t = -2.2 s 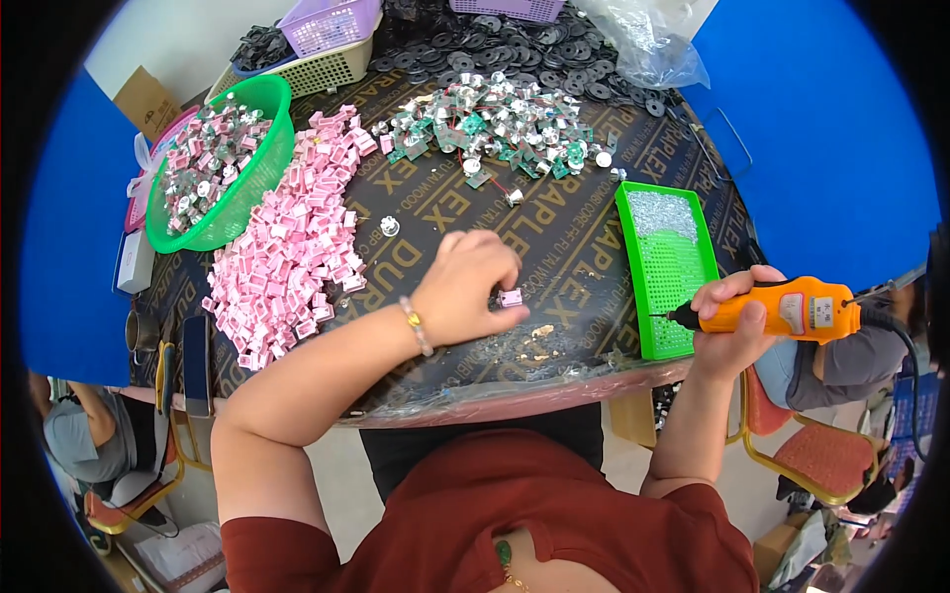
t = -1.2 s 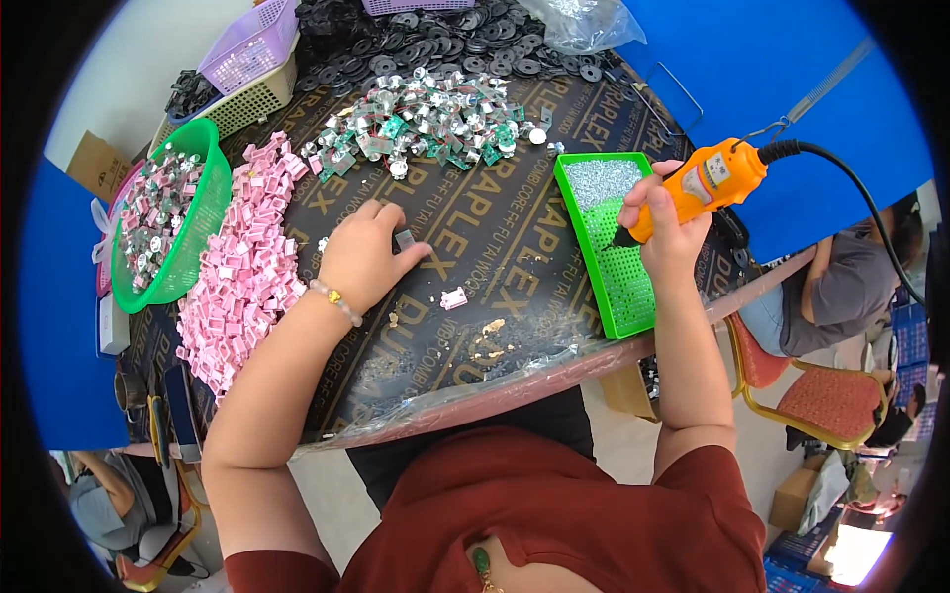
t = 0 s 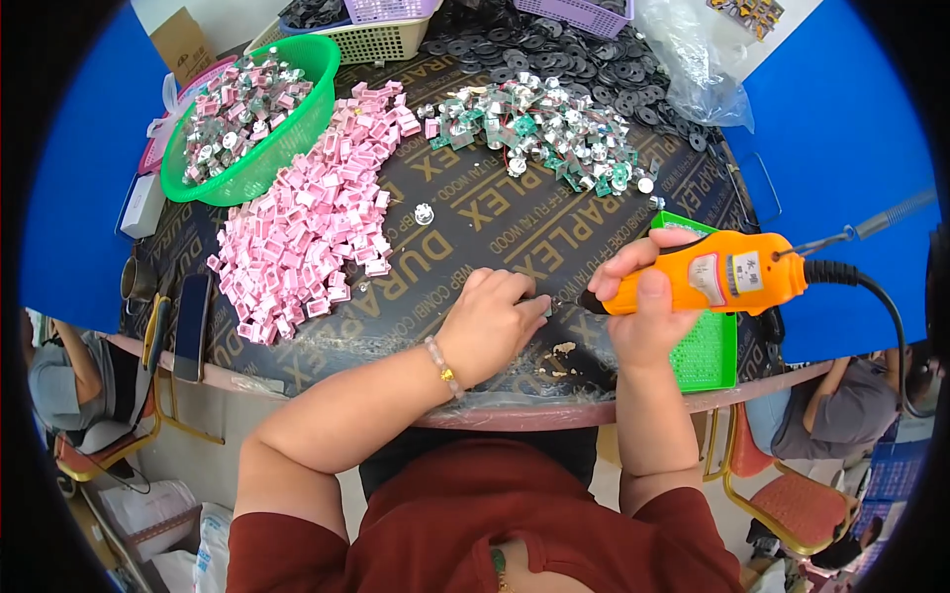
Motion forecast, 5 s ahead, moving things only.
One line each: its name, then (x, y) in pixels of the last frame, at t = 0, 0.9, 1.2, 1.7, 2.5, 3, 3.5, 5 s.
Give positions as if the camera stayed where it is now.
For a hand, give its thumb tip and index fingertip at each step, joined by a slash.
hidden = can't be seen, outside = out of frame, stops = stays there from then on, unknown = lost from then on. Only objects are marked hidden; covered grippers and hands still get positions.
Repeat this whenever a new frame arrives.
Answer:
orange electric screwdriver: (705, 274) (692, 261) (690, 261) (681, 252) (775, 250) (807, 313) (713, 300) (753, 321)
small green circuit board with LED: (543, 307) (543, 308) (545, 307) (546, 308) (542, 316) (547, 318) (550, 317) (462, 201)
left hand: (534, 323)/(548, 303) (537, 319)/(539, 303) (537, 320)/(539, 303) (537, 318)/(538, 298) (537, 331)/(546, 303) (543, 335)/(552, 304) (542, 327)/(542, 317) (432, 202)/(427, 190)
right hand: (638, 274)/(660, 228) (630, 267)/(635, 222) (616, 266)/(631, 226) (608, 261)/(620, 226) (736, 237)/(742, 229) (781, 299)/(782, 261) (654, 316)/(662, 249) (730, 334)/(728, 253)

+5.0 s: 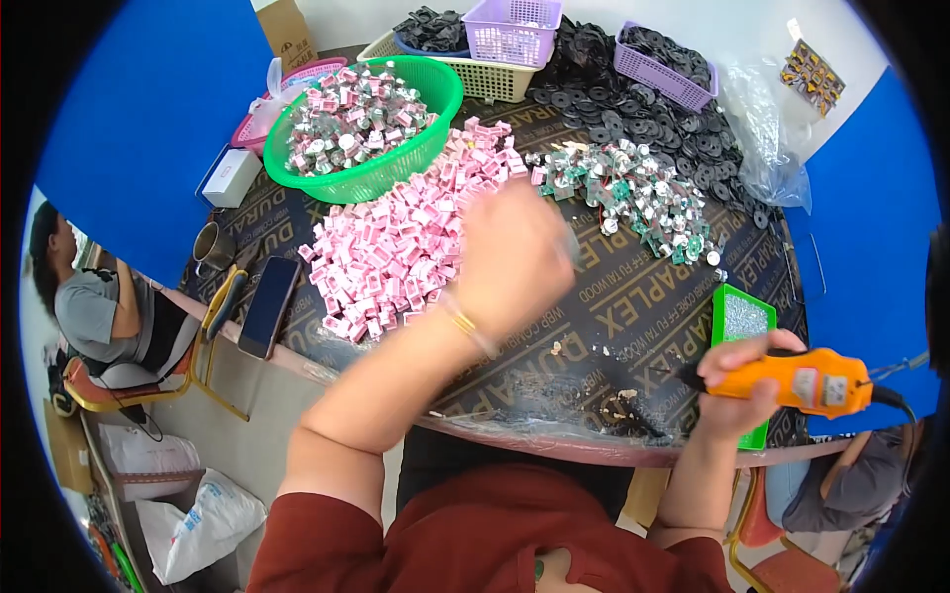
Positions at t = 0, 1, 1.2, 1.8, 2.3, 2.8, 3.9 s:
orange electric screwdriver: (790, 381) (800, 402) (806, 410) (813, 421) (837, 371) (812, 337) (782, 360)
pink plastic housing: hidden hidden (519, 229) (621, 357) stops
small green circuit board with LED: hidden hidden hidden hidden (604, 275) (576, 306) (611, 335)
left hand: (544, 245)/(541, 233) (482, 241)/(488, 232) (523, 247)/(521, 233) (634, 310)/(633, 297) (594, 282)/(605, 274) (566, 324)/(569, 304) (604, 344)/(609, 323)
right hand: (772, 389)/(778, 325) (786, 400)/(797, 356) (792, 407)/(804, 366) (801, 417)/(814, 378) (819, 353)/(825, 341) (784, 325)/(789, 316) (752, 360)/(757, 320)

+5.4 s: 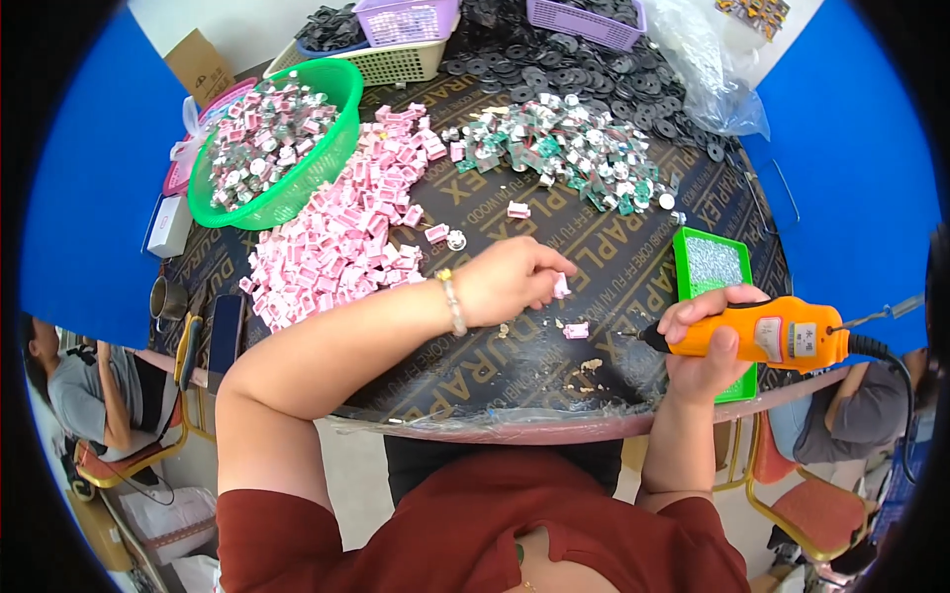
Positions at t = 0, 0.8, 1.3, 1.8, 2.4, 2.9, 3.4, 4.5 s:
orange electric screwdriver: (757, 332) (771, 341) (777, 344) (781, 365) (786, 334) (767, 324) (738, 319) (726, 309)
pink plastic housing: (561, 285) (572, 310) stops
small green circuit board with LED: hidden hidden (572, 197) (511, 307) (556, 332) (575, 333) stops
left hand: (554, 279)/(569, 273) (546, 189)/(546, 177) (543, 201)/(543, 189) (503, 298)/(523, 285) (563, 353)/(554, 338) (574, 345)/(574, 332) stops
right hand: (731, 337)/(734, 289) (732, 343)/(742, 297) (745, 347)/(755, 302) (751, 368)/(760, 319) (753, 334)/(762, 289) (723, 324)/(737, 281) (670, 320)/(694, 275) (665, 312)/(685, 267)

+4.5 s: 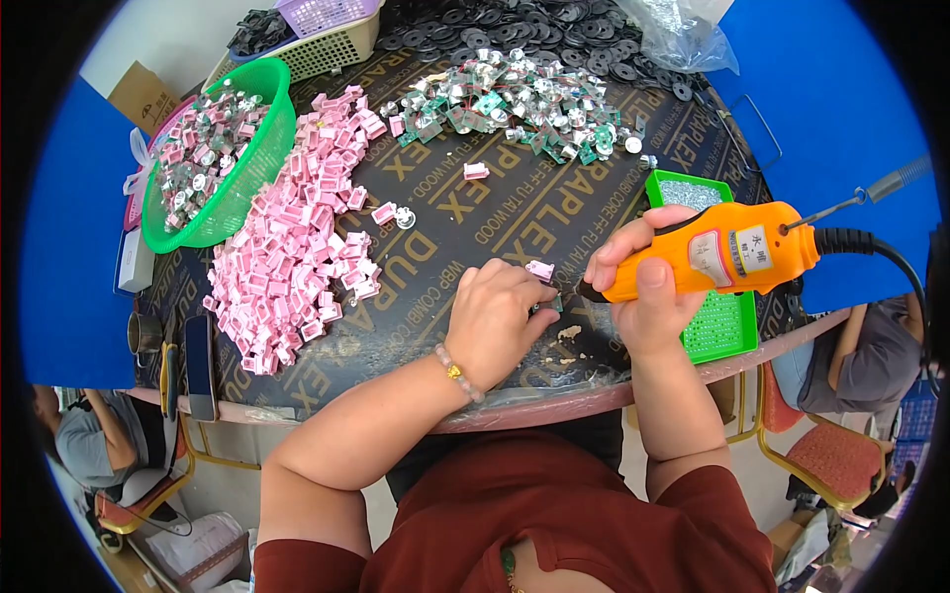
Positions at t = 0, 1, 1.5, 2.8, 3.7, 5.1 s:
orange electric screwdriver: (712, 254) (772, 258) (779, 207) (688, 269) (826, 322) (827, 293)
small green circuit board with LED: (549, 304) (549, 304) (547, 307) (557, 313) (236, 110) hidden
left hand: (549, 318)/(546, 299) (548, 318)/(541, 299) (548, 326)/(548, 295) (551, 323)/(545, 305) (269, 95)/(245, 84) (489, 250)/(493, 248)
right hand: (638, 265)/(657, 209) (711, 253)/(710, 199) (740, 201)/(741, 184) (612, 300)/(617, 235) (824, 330)/(816, 251) (814, 283)/(816, 250)

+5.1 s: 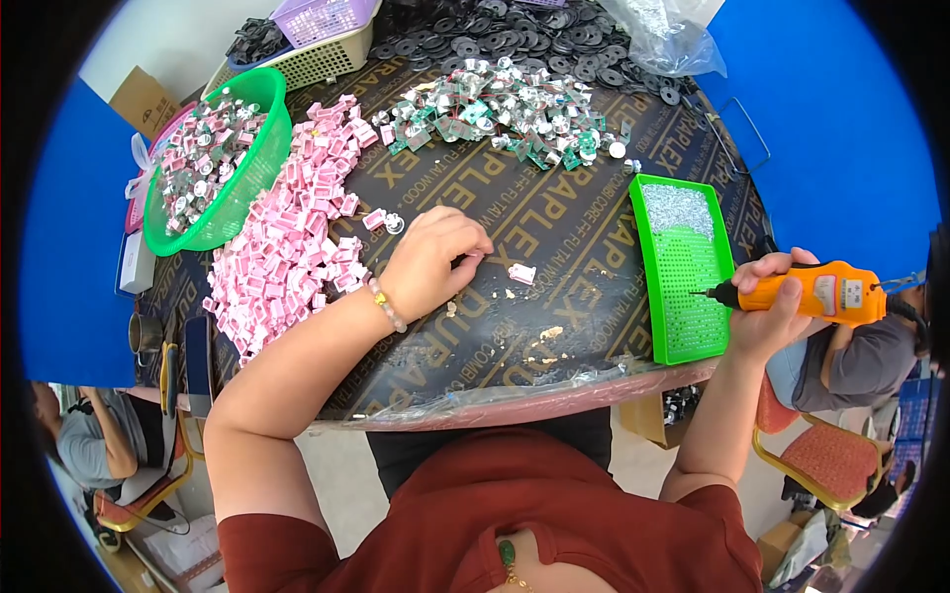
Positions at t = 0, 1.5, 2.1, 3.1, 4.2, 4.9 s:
orange electric screwdriver: (809, 292) (764, 207) (787, 230) (621, 218) (688, 218) (757, 186)
small green circuit board with LED: hidden (507, 139) (483, 264) (499, 288) (502, 291) (501, 300)
left hand: (474, 254)/(478, 252) (497, 155)/(496, 139) (478, 274)/(479, 258) (494, 299)/(490, 285) (495, 303)/(491, 287) (499, 315)/(498, 294)
right hand: (794, 282)/(798, 250) (726, 197)/(728, 183) (758, 216)/(763, 197) (554, 233)/(567, 183) (604, 224)/(619, 174) (716, 177)/(724, 169)

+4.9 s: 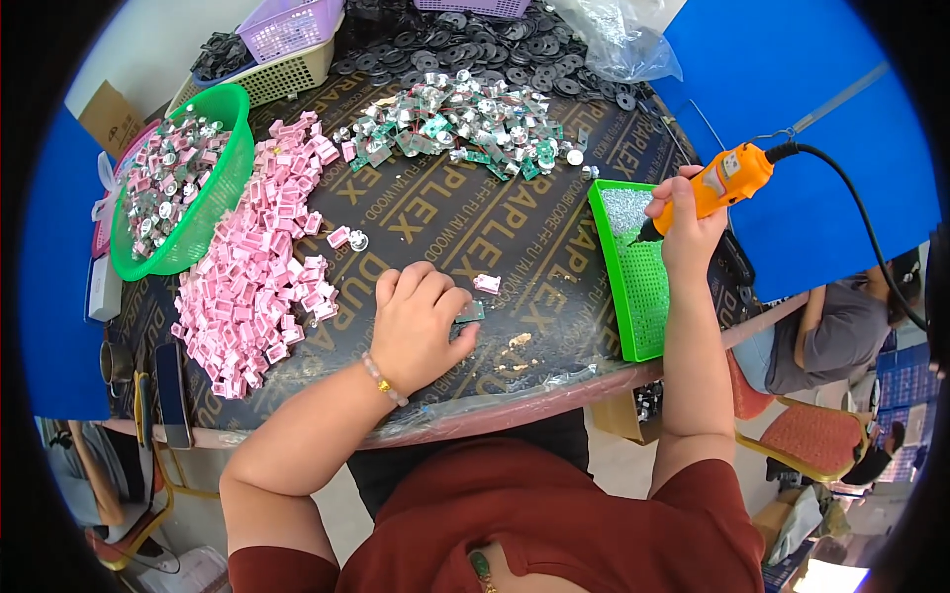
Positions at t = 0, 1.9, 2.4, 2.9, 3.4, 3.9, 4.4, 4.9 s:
orange electric screwdriver: (715, 184) (747, 293) (762, 271) (726, 185) (722, 186) (777, 237) (714, 257) (650, 226)
small green circuit board with LED: hidden hidden hidden (444, 203) (424, 231) (433, 229) (493, 281) (497, 291)
left hand: (468, 326)/(466, 305) (306, 204)/(295, 194) (503, 178)/(506, 176) (431, 204)/(431, 198) (429, 245)/(414, 212) (448, 248)/(433, 244) (492, 292)/(492, 275) (495, 303)/(494, 285)
right hand: (676, 179)/(682, 170) (723, 305)/(705, 224) (746, 269)/(740, 231) (689, 179)/(693, 167) (684, 180)/(688, 169) (758, 224)/(753, 192) (685, 268)/(671, 206) (584, 233)/(597, 189)

